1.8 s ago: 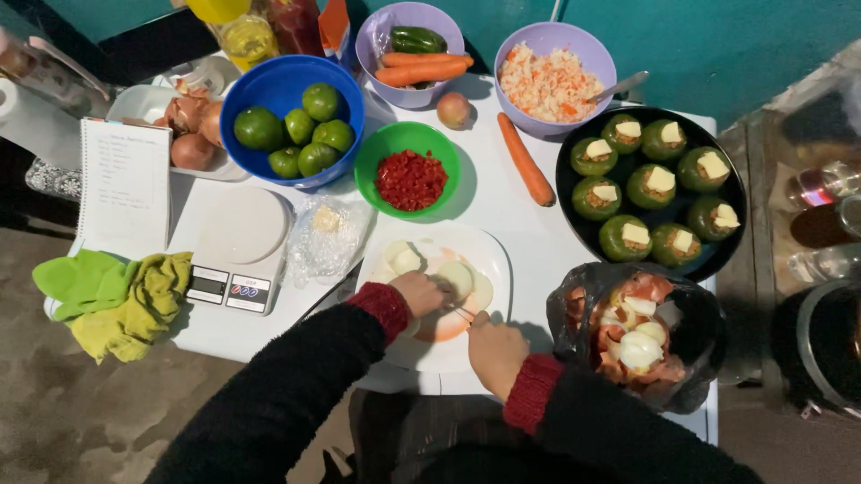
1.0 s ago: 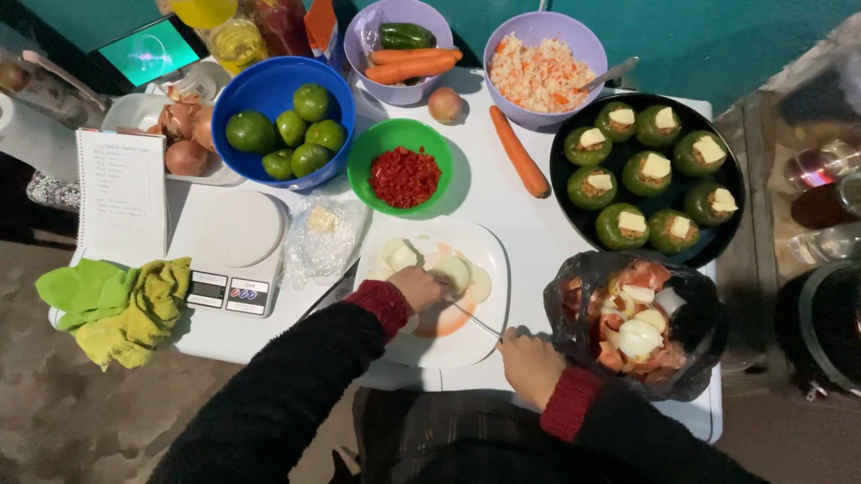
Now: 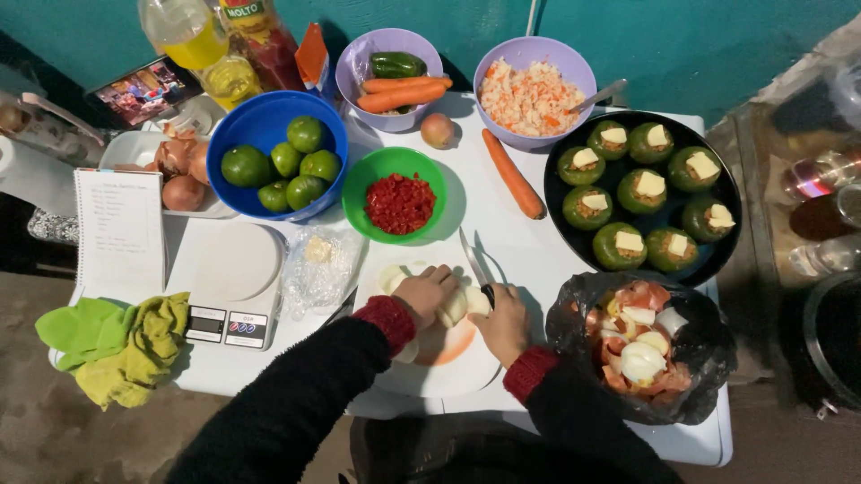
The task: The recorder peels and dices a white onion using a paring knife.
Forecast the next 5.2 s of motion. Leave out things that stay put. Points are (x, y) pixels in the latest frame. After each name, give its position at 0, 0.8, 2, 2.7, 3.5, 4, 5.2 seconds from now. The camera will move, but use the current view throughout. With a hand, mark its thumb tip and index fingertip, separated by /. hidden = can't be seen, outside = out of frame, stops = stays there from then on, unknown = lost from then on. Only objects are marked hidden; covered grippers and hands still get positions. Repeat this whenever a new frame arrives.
paring knife with black handle: (480, 277) (474, 278) (480, 296) (517, 297) (526, 302) (496, 307) (488, 313)
white onion, first portion: (461, 302) (450, 311) (452, 321) (461, 300) (472, 296) stops
left hand: (438, 304)/(456, 282) (433, 317)/(456, 289) (438, 325)/(445, 304) (451, 307)/(447, 289) (468, 318)/(461, 286) stops
right hand: (471, 316)/(486, 289) (465, 307)/(467, 292) (478, 320)/(482, 309) (507, 319)/(522, 314) (523, 324)/(538, 311) (504, 350)/(503, 311) (504, 361)/(497, 322)

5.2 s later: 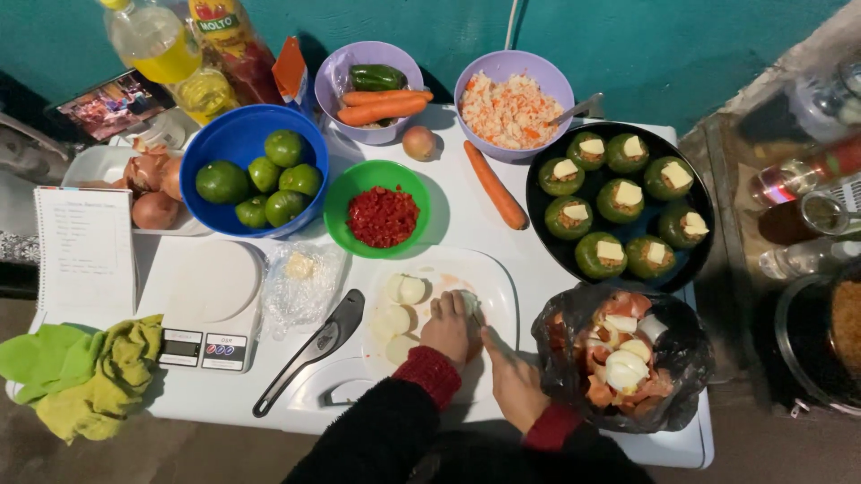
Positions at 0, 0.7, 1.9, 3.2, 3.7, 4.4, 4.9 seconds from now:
paring knife with black handle: (480, 320) (478, 322) (468, 320) (467, 314) (473, 329) (481, 337) (482, 327)
right hand: (498, 367)/(489, 329) (488, 351)/(481, 320) (484, 357)/(477, 321) (475, 344)/(486, 338) (477, 348)/(491, 351) (486, 359)/(504, 359) (486, 350)/(501, 352)

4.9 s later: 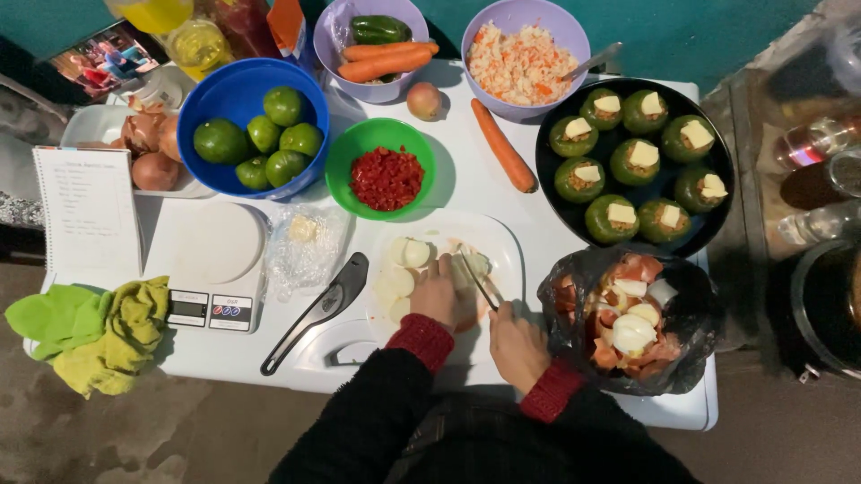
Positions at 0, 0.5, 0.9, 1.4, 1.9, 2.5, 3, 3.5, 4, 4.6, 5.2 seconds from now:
paring knife with black handle: (486, 294) (482, 296) (492, 296) (496, 291) (476, 294) (466, 282) (475, 301) (483, 302) (483, 301) (484, 302) (472, 296)
left hand: (455, 292)/(447, 258) (463, 290)/(445, 266) (463, 292)/(444, 265) (451, 289)/(445, 259) (457, 291)/(446, 270) (453, 289)/(446, 276) (465, 306)/(448, 275) (452, 286)/(446, 273) (452, 286)/(447, 273) (452, 293)/(441, 267) (454, 295)/(445, 276)
right hand: (489, 316)/(504, 319) (486, 315)/(500, 320) (497, 316)/(511, 320) (498, 313)/(515, 314) (480, 319)/(496, 318) (482, 319)/(487, 300) (479, 319)/(491, 318) (487, 322)/(502, 323) (490, 322)/(505, 325) (490, 320)/(501, 325) (475, 310)/(489, 313)

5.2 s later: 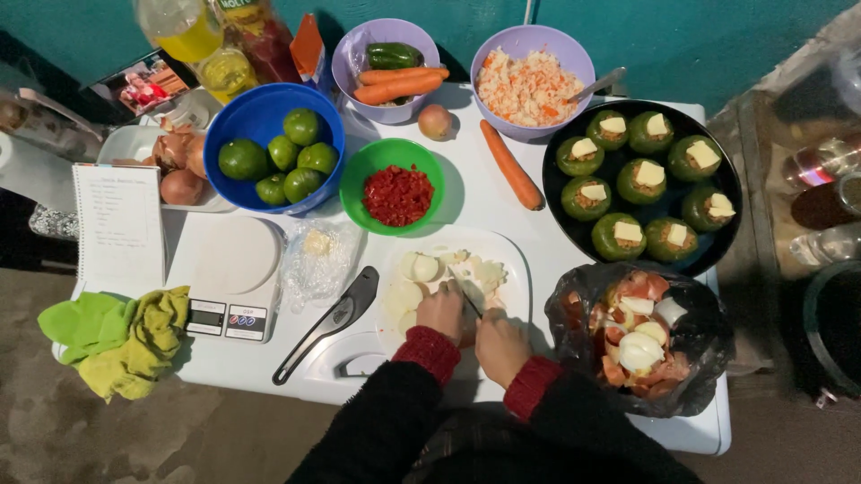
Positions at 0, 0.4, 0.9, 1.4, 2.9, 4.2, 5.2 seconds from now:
paring knife with black handle: (475, 308) (498, 328) (471, 311) (481, 323) (483, 319) (479, 283) (509, 328)
white onion, first portion: (478, 280) (475, 276) (477, 277) (477, 278) (476, 271) (482, 262) (482, 264)
left hand: (458, 307)/(449, 289) (448, 303)/(442, 282) (453, 307)/(443, 291) (447, 298)/(444, 290) (457, 296)/(452, 293) (422, 272)/(434, 252) (420, 266)/(417, 248)
right hand: (478, 322)/(492, 325) (505, 349)/(521, 347) (477, 329)/(489, 330) (488, 343)/(501, 342) (488, 340)/(506, 334) (481, 305)/(495, 307) (519, 354)/(528, 353)

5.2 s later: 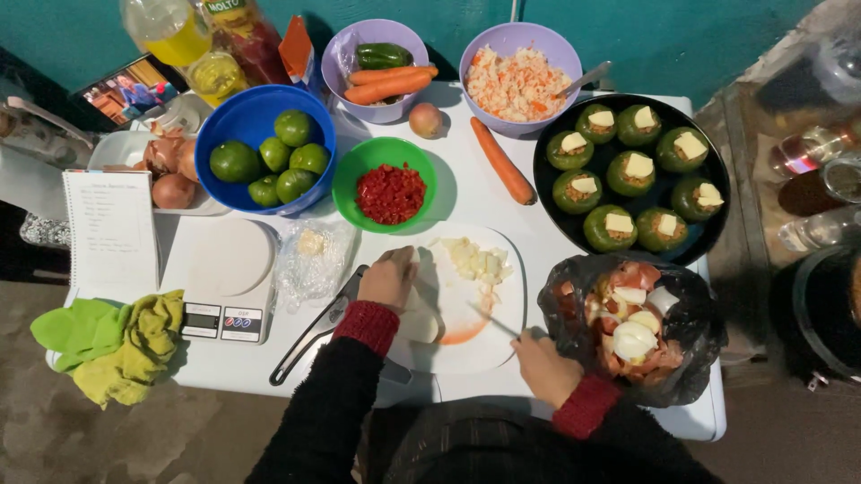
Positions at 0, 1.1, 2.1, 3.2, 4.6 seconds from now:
paring knife with black handle: (504, 327) (474, 320) (493, 304) (453, 294) (473, 332)
white onion, second portion: (413, 265) (426, 269) (436, 281) (441, 289) (446, 292)
left hand: (415, 266)/(411, 248) (430, 291)/(424, 254) (429, 300)/(426, 269) (445, 306)/(437, 283) (434, 307)/(431, 288)
right hand: (514, 352)/(524, 351) (487, 338)/(499, 336) (496, 323)/(509, 328) (462, 312)/(475, 313) (477, 348)/(496, 346)

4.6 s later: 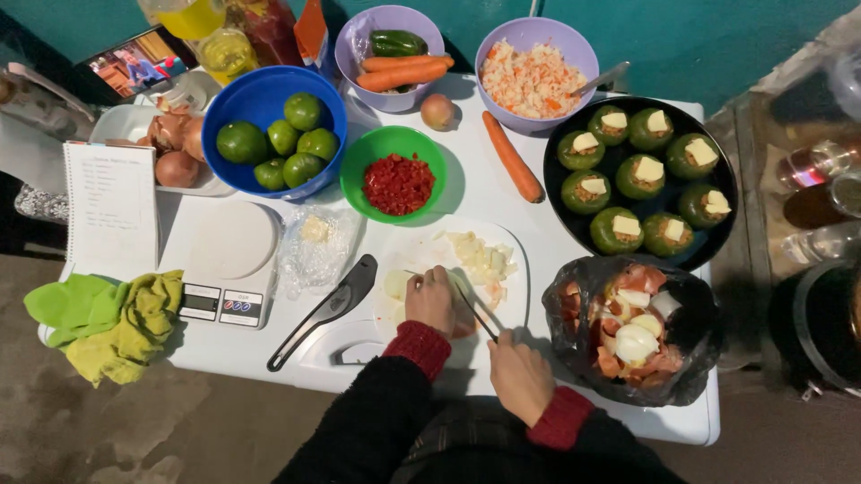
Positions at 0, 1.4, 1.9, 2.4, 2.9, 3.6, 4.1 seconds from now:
paring knife with black handle: (484, 327) (457, 300) (470, 313) (459, 300) (458, 297) (460, 304) (463, 306)
right hand: (488, 343)/(506, 342) (469, 328)/(483, 309) (474, 330)/(491, 326) (474, 329)/(488, 307) (468, 324)/(478, 324) (474, 331)/(486, 319) (475, 328)/(484, 326)

